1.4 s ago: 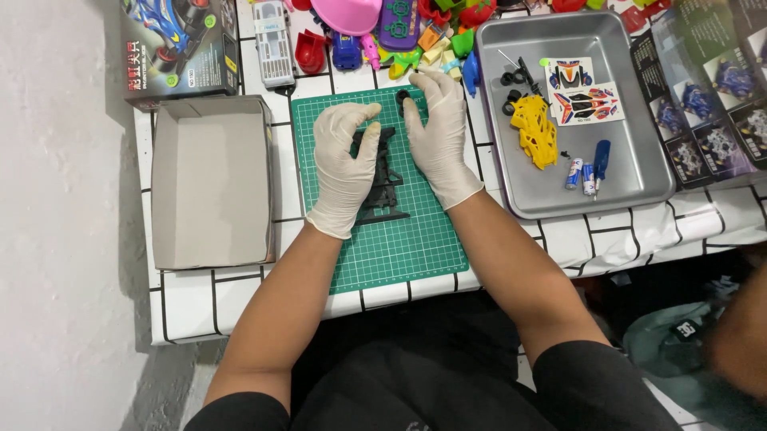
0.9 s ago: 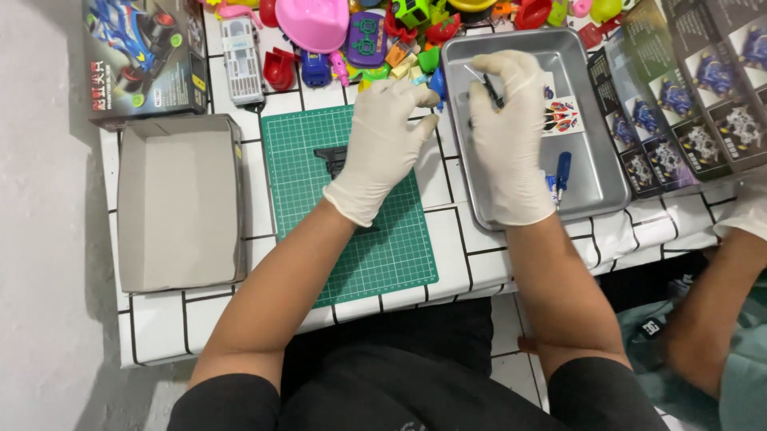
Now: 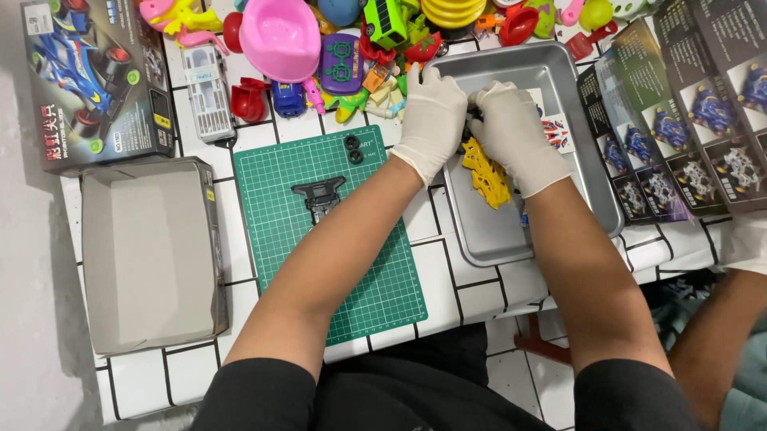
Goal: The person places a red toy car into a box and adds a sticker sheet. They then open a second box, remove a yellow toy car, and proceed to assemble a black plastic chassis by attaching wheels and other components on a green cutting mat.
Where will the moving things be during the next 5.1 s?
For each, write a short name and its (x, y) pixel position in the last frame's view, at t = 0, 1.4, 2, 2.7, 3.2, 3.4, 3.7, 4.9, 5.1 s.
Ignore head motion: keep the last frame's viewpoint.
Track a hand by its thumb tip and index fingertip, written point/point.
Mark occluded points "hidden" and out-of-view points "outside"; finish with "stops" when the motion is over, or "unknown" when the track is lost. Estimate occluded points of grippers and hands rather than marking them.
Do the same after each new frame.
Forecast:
black rubber tire: (475, 114) (321, 177) (325, 178) (324, 185) stops
black plastic wheel hub: hidden (307, 180) (309, 185) (311, 193) (320, 190) stops
left hand: (438, 103)/(443, 103) (304, 197)/(294, 169) (309, 197)/(296, 175) (313, 203)/(299, 186) (310, 205)/(295, 178) (309, 205)/(296, 183) stops
right hand: (478, 124)/(469, 107) (308, 196)/(311, 171) (315, 194)/(317, 170) (323, 197)/(318, 172) (320, 200)/(315, 173) (320, 201)/(316, 173) (318, 208)/(316, 173) (323, 199)/(320, 172) (321, 199)/(320, 173)

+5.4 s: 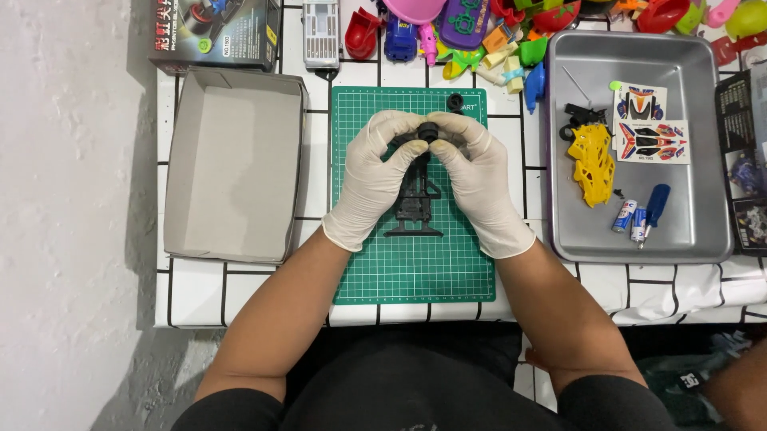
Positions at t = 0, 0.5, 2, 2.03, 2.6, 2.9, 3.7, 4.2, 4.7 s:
black rubber tire: (428, 132) (429, 131) (427, 133) (427, 134) (423, 128) (424, 131) (475, 100) stops
black plastic wheel hub: (428, 133) (429, 132) (427, 133) (427, 134) (423, 128) (440, 119) (475, 100) stops
right hand: (433, 140)/(436, 114) (432, 141)/(437, 114) (426, 139)/(433, 126) (426, 139)/(433, 126) (425, 136)/(429, 119) (419, 142)/(425, 121) (479, 107)/(478, 92) (474, 107)/(475, 93) (486, 111)/(483, 91)

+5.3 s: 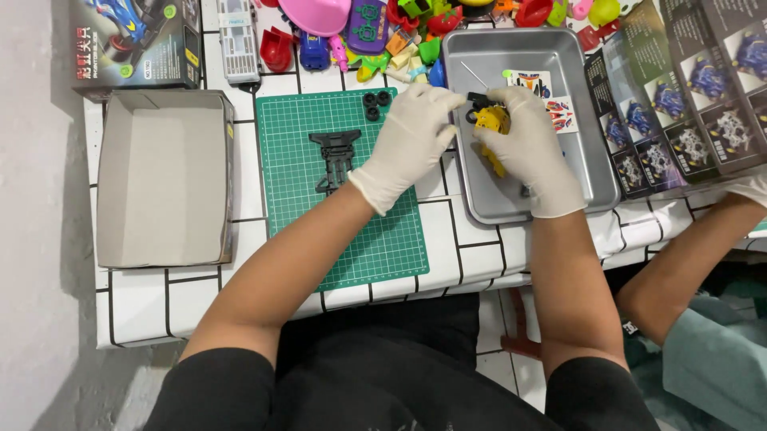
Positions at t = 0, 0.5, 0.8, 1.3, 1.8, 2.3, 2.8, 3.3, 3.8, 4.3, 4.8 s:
black rubber tire: (472, 116) (484, 122) (491, 125) (488, 126) (489, 124) (490, 71) (361, 109) (352, 120) (347, 126) stops
black plastic wheel hub: hidden hidden hidden hidden hidden (396, 93) (327, 110) (338, 121) stops
left hand: (453, 126)/(464, 103) (469, 108)/(491, 92) (466, 101)/(475, 108) (461, 95)/(470, 102) (467, 93)/(473, 99) (393, 100)/(391, 84) (325, 114)/(319, 91) (342, 124)/(338, 103) stops
right hand: (482, 131)/(487, 98) (488, 142)/(491, 111) (484, 131)/(486, 120) (485, 128)/(484, 124) (479, 126)/(478, 124) (483, 89)/(501, 63) (355, 118)/(363, 90) (347, 127)/(355, 104) (344, 132)/(351, 110) (339, 132)/(349, 107) (351, 125)/(351, 107)

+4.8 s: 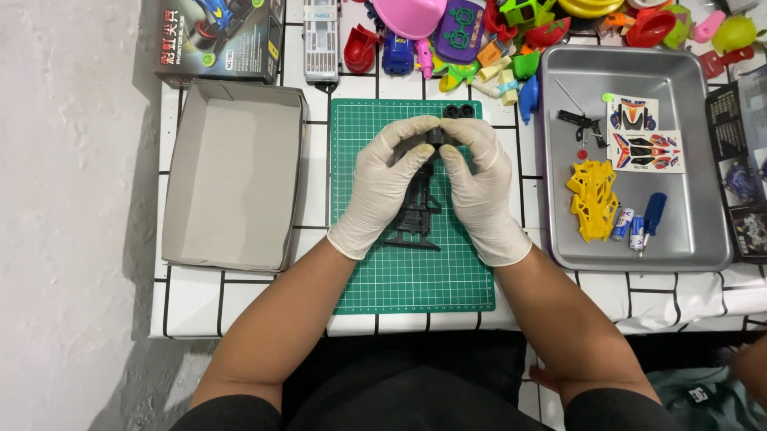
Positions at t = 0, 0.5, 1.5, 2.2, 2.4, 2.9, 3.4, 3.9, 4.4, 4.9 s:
black rubber tire: (435, 138) (436, 138) (437, 142) (470, 116) (489, 111) (472, 126) hidden hidden hidden hidden
black plastic wheel hub: (435, 139) (436, 138) (437, 142) (470, 116) (489, 111) (472, 126) hidden hidden hidden hidden
left hand: (438, 143)/(434, 119) (439, 141)/(436, 120) (437, 139)/(433, 123) (439, 147)/(432, 118) (436, 162)/(434, 134) (425, 171)/(424, 142) (423, 167)/(420, 140) (421, 166)/(418, 140) (416, 169)/(414, 143) (403, 140)/(414, 128)
right hand: (446, 143)/(447, 123) (444, 143)/(445, 132) (446, 138)/(441, 128) (473, 121)/(481, 118) (488, 116)/(497, 112) (468, 136)/(475, 125) (461, 140)/(448, 110) (457, 139)/(449, 112) (442, 155)/(433, 138) (437, 154)/(435, 136)

